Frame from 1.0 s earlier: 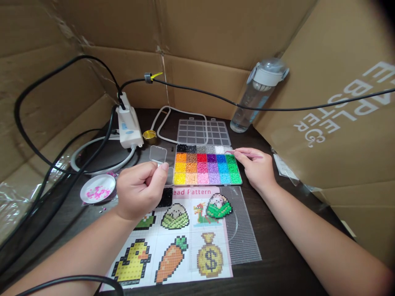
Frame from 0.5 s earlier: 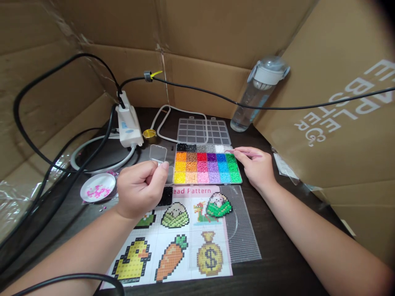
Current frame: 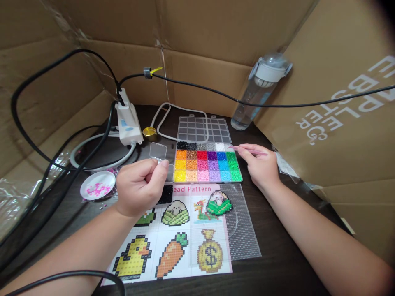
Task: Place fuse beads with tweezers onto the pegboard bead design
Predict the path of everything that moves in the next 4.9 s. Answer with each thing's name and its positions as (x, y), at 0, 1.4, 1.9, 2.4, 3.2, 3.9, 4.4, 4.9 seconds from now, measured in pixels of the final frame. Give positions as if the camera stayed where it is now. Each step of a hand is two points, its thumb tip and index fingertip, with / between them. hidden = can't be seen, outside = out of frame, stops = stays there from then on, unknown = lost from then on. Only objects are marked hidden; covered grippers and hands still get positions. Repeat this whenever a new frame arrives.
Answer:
pink tweezers: (248, 150) (263, 208) (262, 207) (270, 199) (276, 190) (271, 195) (274, 199) (279, 201)
left hand: (166, 166)/(147, 187) (168, 163)/(158, 180) (168, 162)/(158, 183) (170, 163)/(157, 184) (169, 166)/(147, 191) (166, 166)/(143, 191) stops
right hand: (237, 147)/(238, 146) (252, 208)/(246, 209) (252, 208)/(247, 208) (263, 201)/(263, 197) (272, 190)/(271, 185) (272, 198)/(269, 191) (282, 201)/(279, 194) (279, 205)/(273, 188)

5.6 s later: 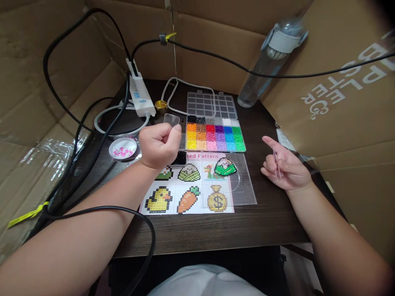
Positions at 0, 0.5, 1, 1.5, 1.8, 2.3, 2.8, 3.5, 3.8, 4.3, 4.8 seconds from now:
pink tweezers: (277, 163) (272, 159) (273, 150) (270, 130) (226, 133) (222, 142) (221, 143) (226, 138) (273, 145) (259, 169) (258, 169)
right hand: (278, 163)/(264, 139) (274, 156)/(263, 135) (276, 147)/(272, 148) (263, 130)/(261, 129) (218, 134)/(215, 133) (213, 141)/(212, 143) (212, 143)/(211, 144) (219, 136)/(218, 137) (259, 145)/(258, 144) (249, 168)/(247, 168) (248, 169)/(245, 168)

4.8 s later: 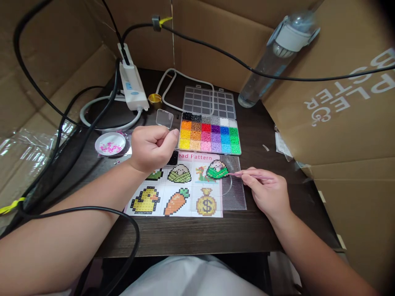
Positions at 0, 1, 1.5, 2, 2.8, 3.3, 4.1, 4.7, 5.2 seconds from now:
pink tweezers: (251, 175) (259, 164) (271, 163) (265, 164) (264, 163) (267, 162) (268, 161) (267, 156) (221, 142)
right hand: (241, 175)/(238, 173) (265, 164)/(264, 162) (276, 158)/(272, 163) (272, 159)/(270, 161) (270, 160)/(268, 159) (271, 161)/(270, 159) (270, 159)/(268, 160) (263, 153)/(262, 150) (210, 142)/(208, 142)

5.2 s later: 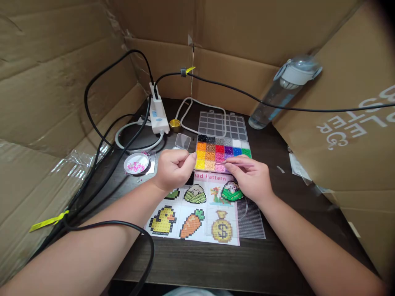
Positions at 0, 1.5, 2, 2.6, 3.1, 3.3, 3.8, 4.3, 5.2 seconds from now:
pink tweezers: (237, 164) (233, 167) (233, 167) (231, 167) (232, 167) (232, 167) (232, 167) (232, 167) (268, 200)
right hand: (226, 163)/(224, 163) (224, 166)/(223, 167) (224, 166)/(223, 167) (223, 166)/(221, 166) (223, 166)/(221, 165) (223, 165)/(222, 166) (223, 166)/(222, 166) (223, 165)/(222, 166) (259, 199)/(256, 197)

